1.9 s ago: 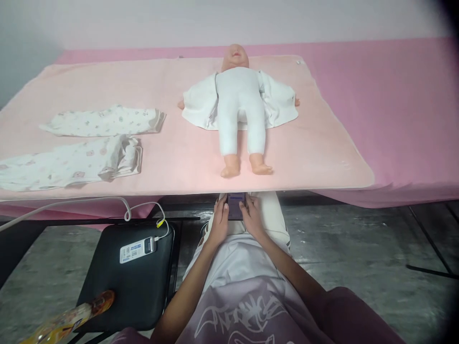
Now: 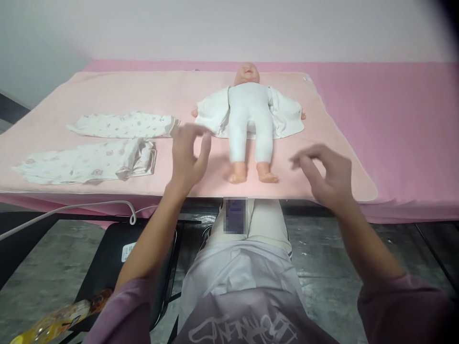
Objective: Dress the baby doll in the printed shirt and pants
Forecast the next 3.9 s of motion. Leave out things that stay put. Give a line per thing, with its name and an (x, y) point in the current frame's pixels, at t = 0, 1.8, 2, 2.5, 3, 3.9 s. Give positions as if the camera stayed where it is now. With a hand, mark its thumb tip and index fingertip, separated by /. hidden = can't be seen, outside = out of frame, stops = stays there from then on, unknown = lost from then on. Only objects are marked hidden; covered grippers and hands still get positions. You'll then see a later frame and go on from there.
baby doll with white cloth body: (250, 112) (260, 110) (257, 110) (253, 110) (251, 114) (244, 110)
white printed baby shirt: (219, 114) (232, 113) (228, 119) (279, 114) (277, 118) (274, 119)
left hand: (209, 135)/(210, 134) (207, 83)/(213, 104) (216, 90)/(215, 98) (225, 44)/(231, 42) (270, 113)/(269, 96) (257, 89)/(255, 77)
right hand: (305, 158)/(291, 161) (253, 83)/(251, 73) (243, 87)/(241, 83) (272, 100)/(270, 94) (276, 105)/(272, 98) (281, 107)/(281, 95)

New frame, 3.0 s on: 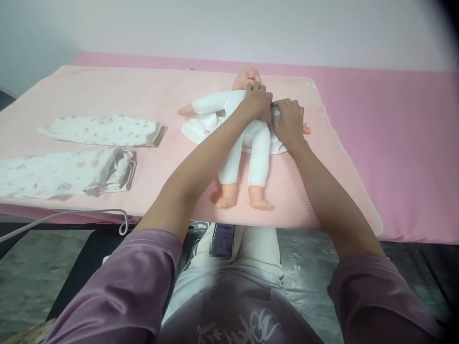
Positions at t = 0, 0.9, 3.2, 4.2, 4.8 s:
baby doll with white cloth body: (247, 124) (237, 123) (443, 150) stops
white printed baby shirt: (277, 129) (273, 131) (236, 126) (241, 129) (239, 141)
left hand: (269, 124)/(269, 105) (254, 99)/(253, 85) (275, 120)/(271, 115) (212, 114)/(206, 109) (212, 161)/(220, 149)
right hand: (276, 117)/(271, 108) (281, 120)/(282, 106) (396, 115)/(399, 115) (267, 118)/(273, 109) (261, 157)/(258, 156)

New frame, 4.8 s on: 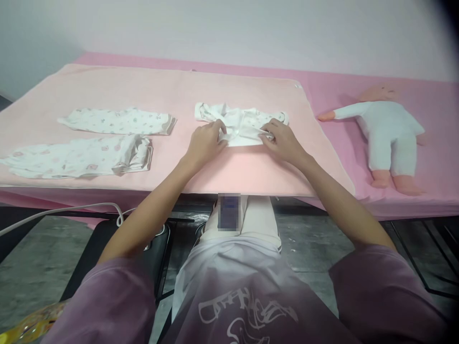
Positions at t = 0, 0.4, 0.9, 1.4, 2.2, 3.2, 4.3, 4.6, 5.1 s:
white printed baby shirt: (242, 126) (241, 147) (242, 142) (243, 144) (244, 138) stops
left hand: (221, 144)/(226, 135) (220, 129)/(221, 121) (229, 117)/(224, 110) (239, 101)/(231, 107) (203, 110)/(195, 111) (241, 132)/(229, 121) (228, 125)/(223, 129) (228, 123)/(227, 126) (232, 122)/(229, 123)
right hand: (261, 138)/(257, 139) (257, 133)/(254, 121) (258, 118)/(260, 116) (264, 124)/(274, 125) (283, 124)/(289, 120) (211, 159)/(223, 157) (224, 150)/(232, 145) (220, 145)/(232, 157) (235, 144)/(240, 145)

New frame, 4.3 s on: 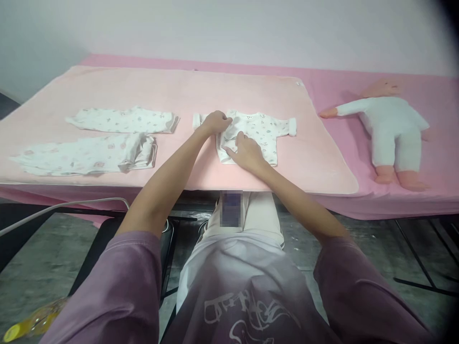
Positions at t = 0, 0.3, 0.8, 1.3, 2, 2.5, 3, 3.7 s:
left hand: (230, 123)/(224, 127) (230, 121)/(229, 124) (234, 120)/(231, 120) (241, 127)/(241, 127) (219, 151)/(223, 138) (215, 155)/(225, 145) (214, 153)/(225, 142) (212, 154)/(213, 146)
right hand: (226, 147)/(234, 142) (223, 142)/(234, 154) (237, 142)/(241, 142) (242, 160)/(246, 172) (243, 165)/(234, 154) (251, 165)/(242, 150) (251, 166)/(242, 150) (261, 163)/(261, 164)

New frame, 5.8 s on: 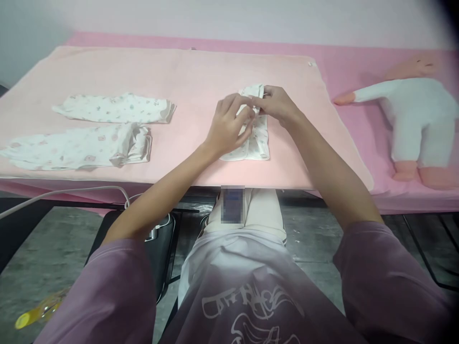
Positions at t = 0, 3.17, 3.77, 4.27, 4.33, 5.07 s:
white printed baby shirt: (251, 129) (113, 106) (113, 102) stops
right hand: (239, 99)/(253, 95) (140, 93)/(150, 79) (247, 211)/(249, 213) (237, 211)/(242, 212) stops

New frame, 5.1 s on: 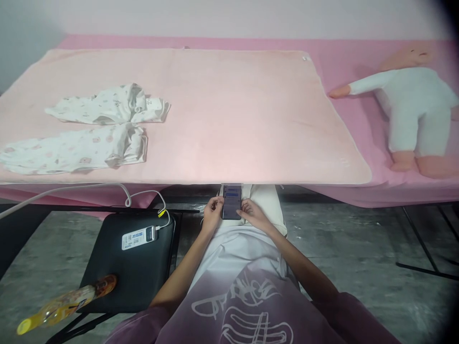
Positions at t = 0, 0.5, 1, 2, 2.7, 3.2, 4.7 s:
left hand: (225, 198)/(223, 200) (225, 198)/(224, 200) (225, 197)/(224, 199) (225, 197)/(224, 199) (225, 197)/(224, 199) (225, 197)/(224, 199) (128, 153)/(105, 147)
right hand: (235, 211)/(241, 209) (236, 209)/(242, 208) (236, 209)/(241, 208) (236, 209)/(241, 208) (237, 207)/(242, 208) (237, 201)/(243, 205) (243, 201)/(245, 208)

